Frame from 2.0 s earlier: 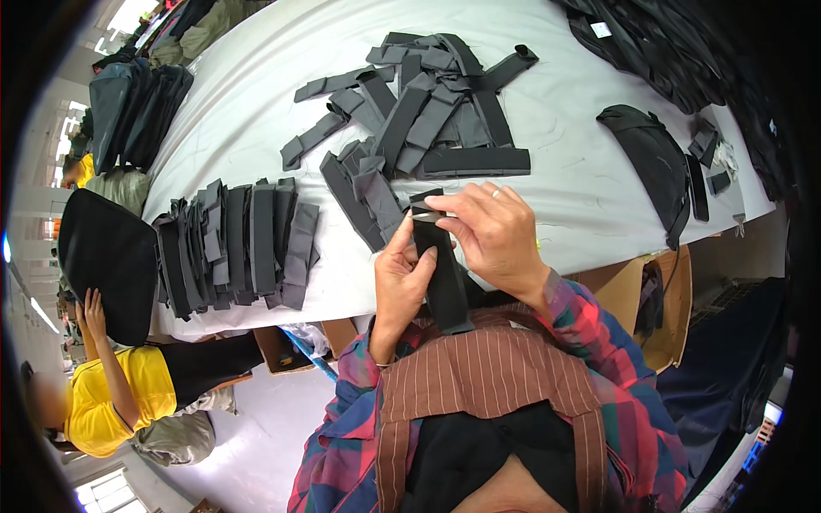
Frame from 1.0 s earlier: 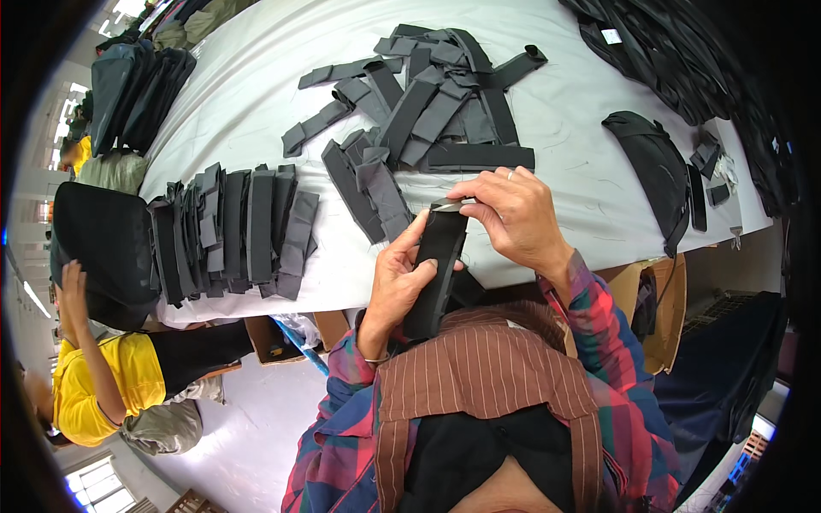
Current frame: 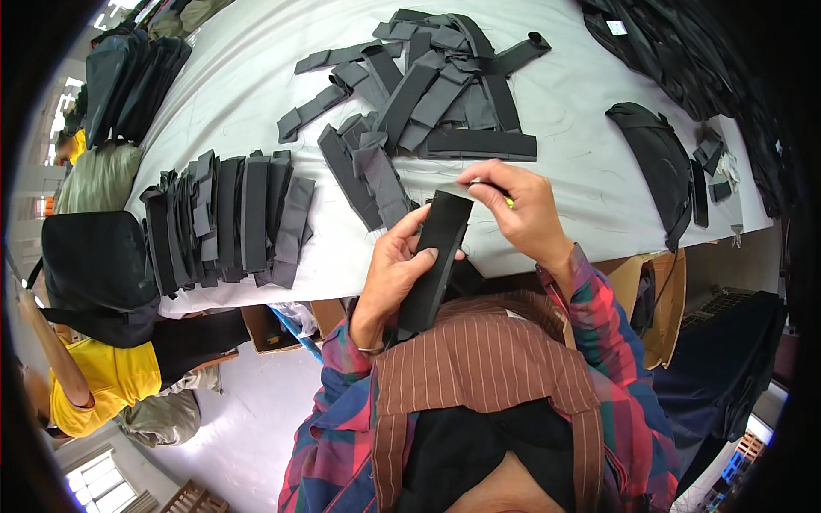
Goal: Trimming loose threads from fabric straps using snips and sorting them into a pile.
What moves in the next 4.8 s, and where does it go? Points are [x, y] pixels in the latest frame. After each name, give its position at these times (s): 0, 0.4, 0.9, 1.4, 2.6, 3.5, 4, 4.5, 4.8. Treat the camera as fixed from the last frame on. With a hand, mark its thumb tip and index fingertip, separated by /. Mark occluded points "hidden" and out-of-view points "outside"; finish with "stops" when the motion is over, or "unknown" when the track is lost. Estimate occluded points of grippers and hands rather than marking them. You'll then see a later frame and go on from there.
dark grey fabric strap: [434, 262] [434, 267] [433, 244] [431, 235] [421, 243] [423, 245] [424, 244] [442, 231] [435, 237]
thread snips with green cord: [477, 189] [473, 249] [467, 258] [475, 216] [469, 223] [459, 223] [470, 227] [494, 162] [481, 199]
left hand: [437, 254]/[439, 204] [436, 235]/[435, 209] [426, 234]/[419, 201] [425, 244]/[419, 195] [411, 251]/[414, 209] [410, 251]/[414, 212] [411, 250]/[416, 212] [445, 263]/[430, 242] [429, 220]/[434, 206]
right hand: [470, 194]/[466, 186] [475, 236]/[462, 231] [462, 253]/[448, 242] [463, 222]/[464, 204] [465, 226]/[466, 215] [460, 229]/[465, 222] [460, 237]/[463, 229] [463, 172]/[470, 179] [449, 199]/[458, 195]

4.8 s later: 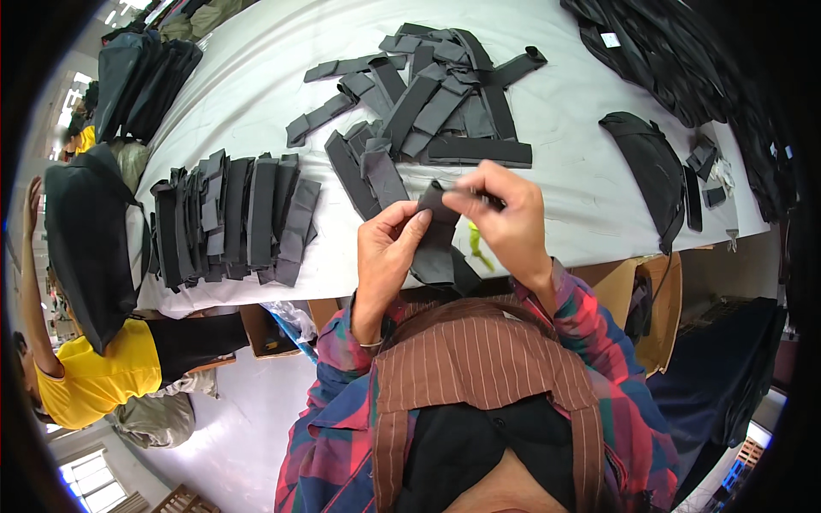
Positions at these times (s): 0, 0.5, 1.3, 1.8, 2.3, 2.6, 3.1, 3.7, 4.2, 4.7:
dark grey fabric strap: [436, 233] [431, 228] [439, 224] [449, 228] [415, 210] [419, 203] [414, 204] [419, 208] [416, 210] [424, 214]
thread snips with green cord: [480, 198] [460, 233] [470, 192] [502, 202] [473, 230] [441, 238] [473, 211] [448, 254] [472, 224] [465, 219]
left hand: [431, 219]/[436, 206] [412, 204]/[417, 193] [417, 206]/[418, 194] [444, 240]/[428, 196] [422, 233]/[399, 231] [429, 235]/[403, 237] [433, 237]/[395, 216] [423, 239]/[422, 219] [414, 237]/[419, 212] [427, 242]/[430, 219]
right hand: [450, 197]/[458, 193] [462, 229]/[440, 215] [471, 202]/[472, 183] [485, 214]/[487, 187] [468, 239]/[463, 221] [447, 244]/[443, 229] [454, 221]/[453, 209] [452, 253]/[442, 247] [465, 236]/[464, 216] [457, 225]/[462, 216]

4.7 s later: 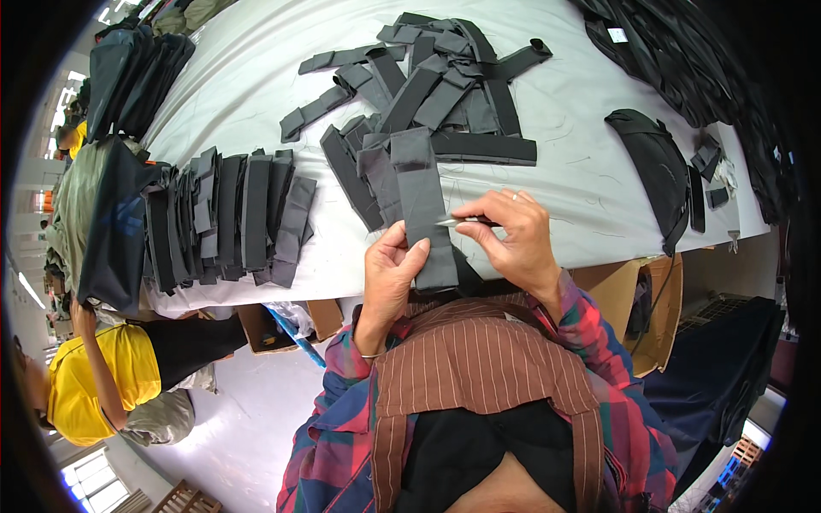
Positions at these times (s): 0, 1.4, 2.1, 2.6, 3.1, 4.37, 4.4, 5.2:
dark grey fabric strap: [423, 214] [415, 214] [397, 220] [419, 207] [455, 231] [447, 198] [443, 200] [440, 203]
thread snips with green cord: [467, 221] [512, 200] [465, 243] [469, 224] [488, 183] [491, 200] [490, 201] [488, 233]
left hand: [426, 243]/[430, 219] [440, 251]/[424, 202] [423, 249]/[407, 242] [446, 255]/[440, 224] [453, 268]/[454, 250] [466, 225]/[457, 205] [466, 223]/[459, 205] [461, 212]/[459, 201]
right hand: [458, 227]/[464, 218] [487, 199]/[488, 197] [462, 240]/[459, 239] [445, 236]/[451, 199] [475, 168]/[484, 153] [473, 215]/[472, 178] [473, 215]/[472, 180] [493, 239]/[498, 233]

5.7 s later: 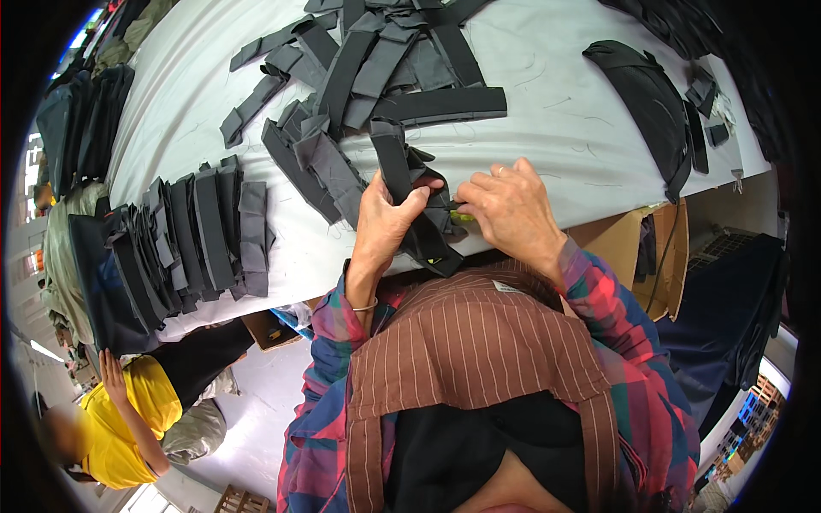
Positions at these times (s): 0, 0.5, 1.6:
dark grey fabric strap: [402, 177] [394, 180] [509, 168]
thread snips with green cord: [457, 205] [489, 173] hidden
left hand: [425, 190]/[420, 173] [414, 190]/[414, 173] [411, 202]/[416, 177]
right hand: [464, 209]/[470, 202] [485, 184]/[487, 175] [485, 180]/[485, 166]

